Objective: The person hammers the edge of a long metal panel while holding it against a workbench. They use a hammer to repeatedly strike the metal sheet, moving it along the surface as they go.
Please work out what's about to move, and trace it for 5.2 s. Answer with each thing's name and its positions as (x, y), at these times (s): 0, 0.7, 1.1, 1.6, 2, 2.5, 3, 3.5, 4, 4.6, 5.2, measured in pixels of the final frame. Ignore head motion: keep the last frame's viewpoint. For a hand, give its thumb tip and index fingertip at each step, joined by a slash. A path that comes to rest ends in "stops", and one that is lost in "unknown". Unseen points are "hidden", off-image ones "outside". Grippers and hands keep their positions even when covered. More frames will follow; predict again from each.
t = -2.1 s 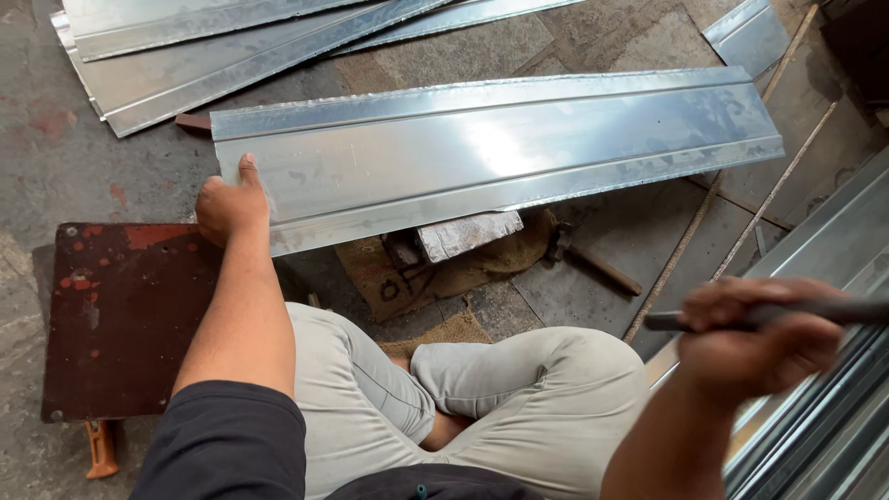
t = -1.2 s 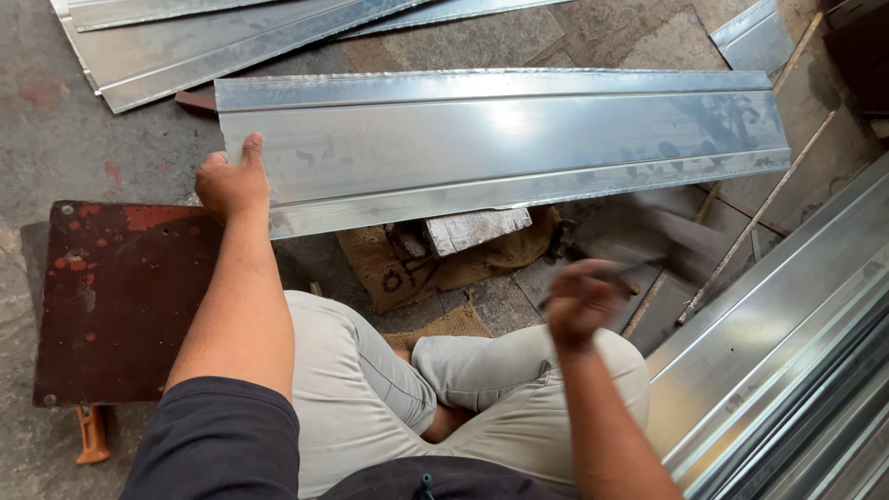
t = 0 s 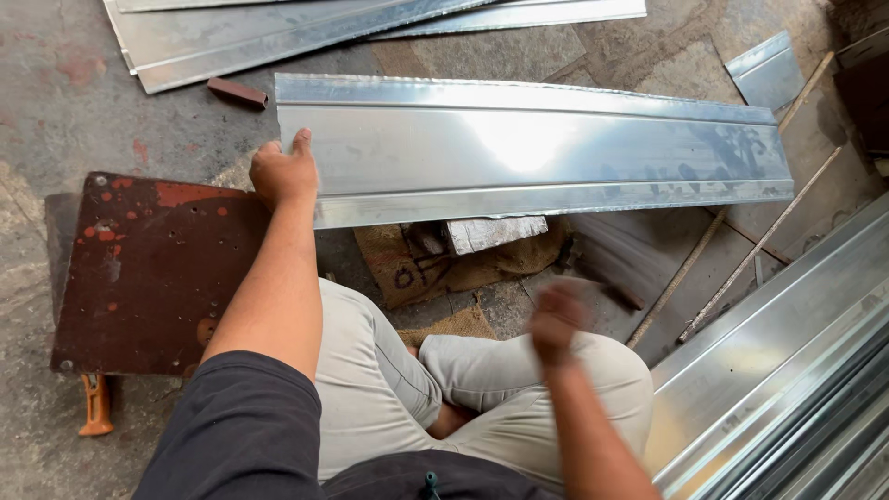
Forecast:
long galvanized metal panel: (539, 147) (539, 154) (537, 155) (524, 156) (512, 156) stops
dark ball-peen hammer: (589, 278) (505, 261) (747, 363) (824, 348) (559, 251) (539, 259) (729, 287) (742, 254) (749, 227) (757, 227) (792, 274)
left hand: (307, 132)/(289, 158) (311, 130)/(292, 157) (312, 133)/(294, 160) (299, 135)/(283, 160) (283, 136)/(268, 165) (280, 136)/(267, 169) (286, 134)/(273, 161) stops
right hand: (560, 289)/(550, 292) (518, 280)/(509, 300) (622, 317)/(601, 291) (800, 378)/(763, 320) (569, 274)/(554, 286) (549, 279)/(543, 296) (666, 283)/(661, 270) (659, 274)/(686, 251) (676, 246)/(722, 222) (677, 249)/(696, 233) (684, 279)/(702, 256)

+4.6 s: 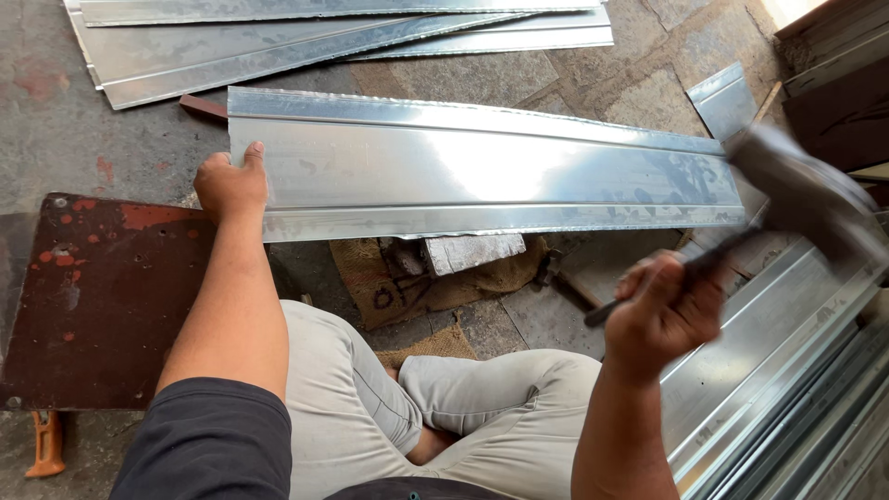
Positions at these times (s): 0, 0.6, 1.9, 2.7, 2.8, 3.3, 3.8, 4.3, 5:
long galvanized metal panel: (497, 169) (498, 170) (493, 174) (505, 168) (503, 168) (513, 172) (514, 175) (514, 178) (531, 177)
dark ball-peen hammer: (729, 250) (764, 296) (609, 298) (548, 247) (659, 244) (551, 244) (508, 257) (477, 276) (545, 248)
left hand: (259, 145)/(244, 171) (261, 144)/(247, 171) (267, 145)/(247, 174) (278, 149)/(257, 176) (278, 149)/(257, 174) (285, 150)/(263, 171) (284, 149)/(268, 171) (287, 150)/(265, 171) (305, 156)/(283, 174)
right hand: (656, 270)/(673, 254) (664, 299)/(681, 277) (552, 302)/(566, 284) (540, 280)/(551, 256) (619, 277)/(634, 252) (535, 280)/(548, 259) (511, 280)/(514, 267) (498, 292)/(499, 280) (534, 278)/(533, 275)

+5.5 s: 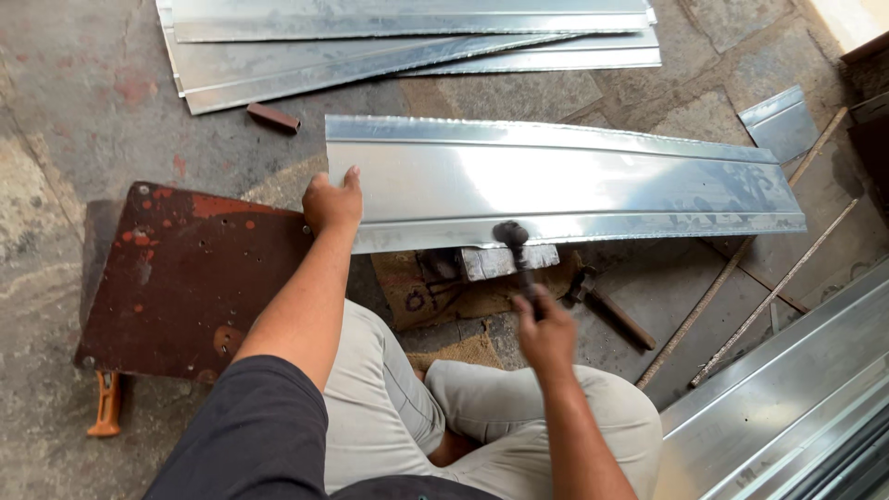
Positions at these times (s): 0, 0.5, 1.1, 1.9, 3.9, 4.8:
dark ball-peen hammer: (524, 274) (564, 279) (795, 354) (517, 277) (703, 271) (580, 287)
left hand: (356, 169)/(335, 186) (365, 175)/(343, 193) (377, 191)/(353, 198) (393, 185)/(371, 202) stops
right hand: (533, 300)/(535, 288) (554, 296)/(554, 287) (736, 336)/(729, 315) (535, 292)/(545, 281) (674, 306)/(679, 293) (541, 283)/(552, 267)

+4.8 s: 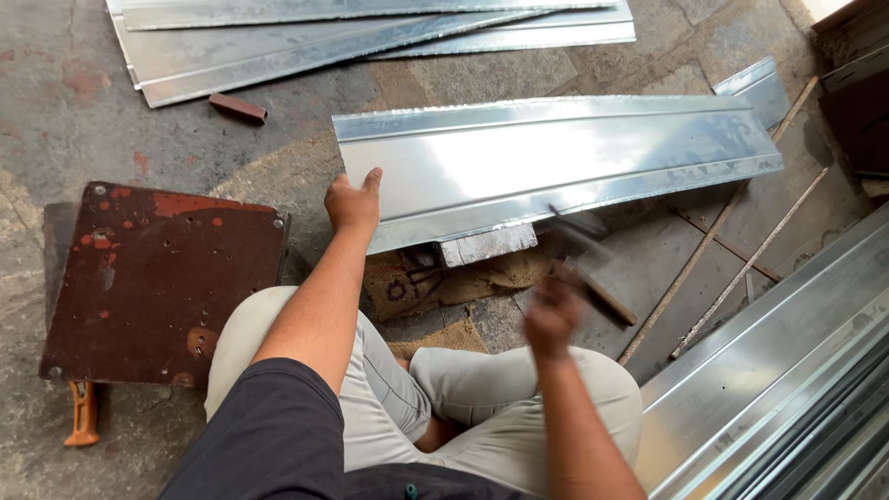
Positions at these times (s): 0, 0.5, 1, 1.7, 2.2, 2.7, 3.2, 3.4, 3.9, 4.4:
dark ball-peen hammer: (567, 271) (679, 298) (769, 287) (654, 300) (750, 291) (599, 233) (574, 231) (682, 310) (663, 245) (526, 260)
right hand: (528, 268)/(538, 251) (599, 285)/(601, 265) (691, 295)/(682, 280) (598, 294)/(590, 283) (687, 322)/(687, 280) (570, 276)/(573, 254) (563, 268)/(564, 248) (617, 313)/(621, 290) (625, 289)/(628, 260) (523, 280)/(529, 270)

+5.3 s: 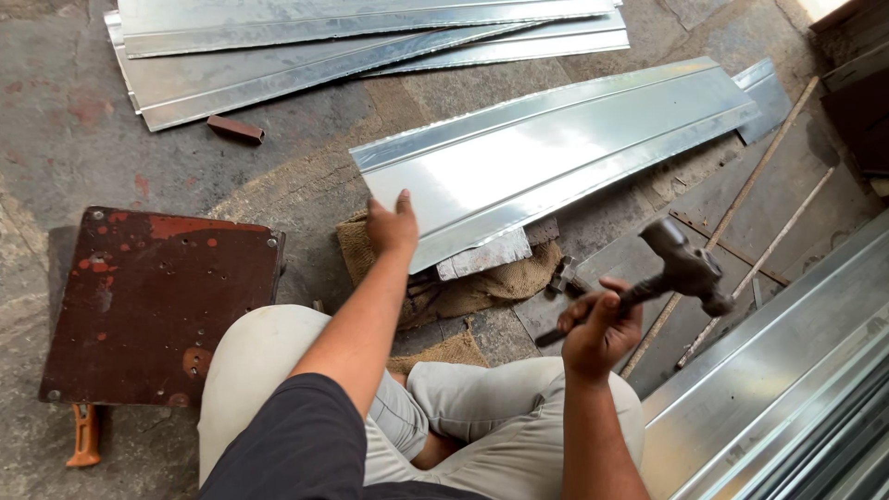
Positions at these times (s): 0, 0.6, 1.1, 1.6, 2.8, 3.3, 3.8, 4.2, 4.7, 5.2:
long galvanized metal panel: (558, 150) (564, 140) (558, 136) (564, 132) (561, 134) (556, 138) (557, 135) (552, 135) (548, 138) (547, 142)
dark ball-peen hammer: (647, 289) (772, 301) (546, 250) (548, 259) (489, 280) (576, 322) (507, 306) (713, 290) (567, 238) (535, 247)
left hand: (405, 192)/(372, 200) (415, 188)/(394, 197) (411, 185)/(383, 187) (414, 188)/(401, 198) (418, 190)/(404, 199) (417, 192)/(405, 202) (418, 192)/(405, 198) (412, 193)/(392, 196) stops
right hand: (611, 299)/(603, 282) (869, 324)/(851, 291) (541, 269)/(550, 270) (508, 283)/(519, 280) (495, 307)/(502, 298) (499, 298)/(508, 287) (495, 319)/(501, 312) (632, 292)/(639, 281) (548, 276)/(552, 270) (533, 284)/(537, 275)

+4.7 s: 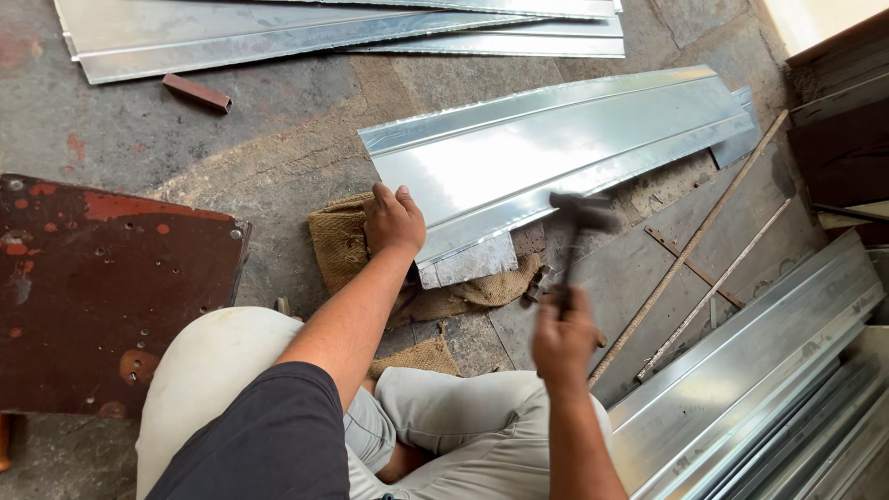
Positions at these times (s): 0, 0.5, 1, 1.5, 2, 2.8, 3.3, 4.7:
dark ball-peen hammer: (571, 260) (534, 263) (582, 287) (678, 347) (751, 356) (500, 282) (534, 300) (532, 271)
right hand: (547, 298)/(552, 291) (527, 301)/(533, 293) (552, 282)/(553, 284) (630, 321)/(613, 314) (675, 339)/(660, 332) (504, 294)/(510, 302) (513, 306)/(517, 303) (516, 297)/(516, 305)

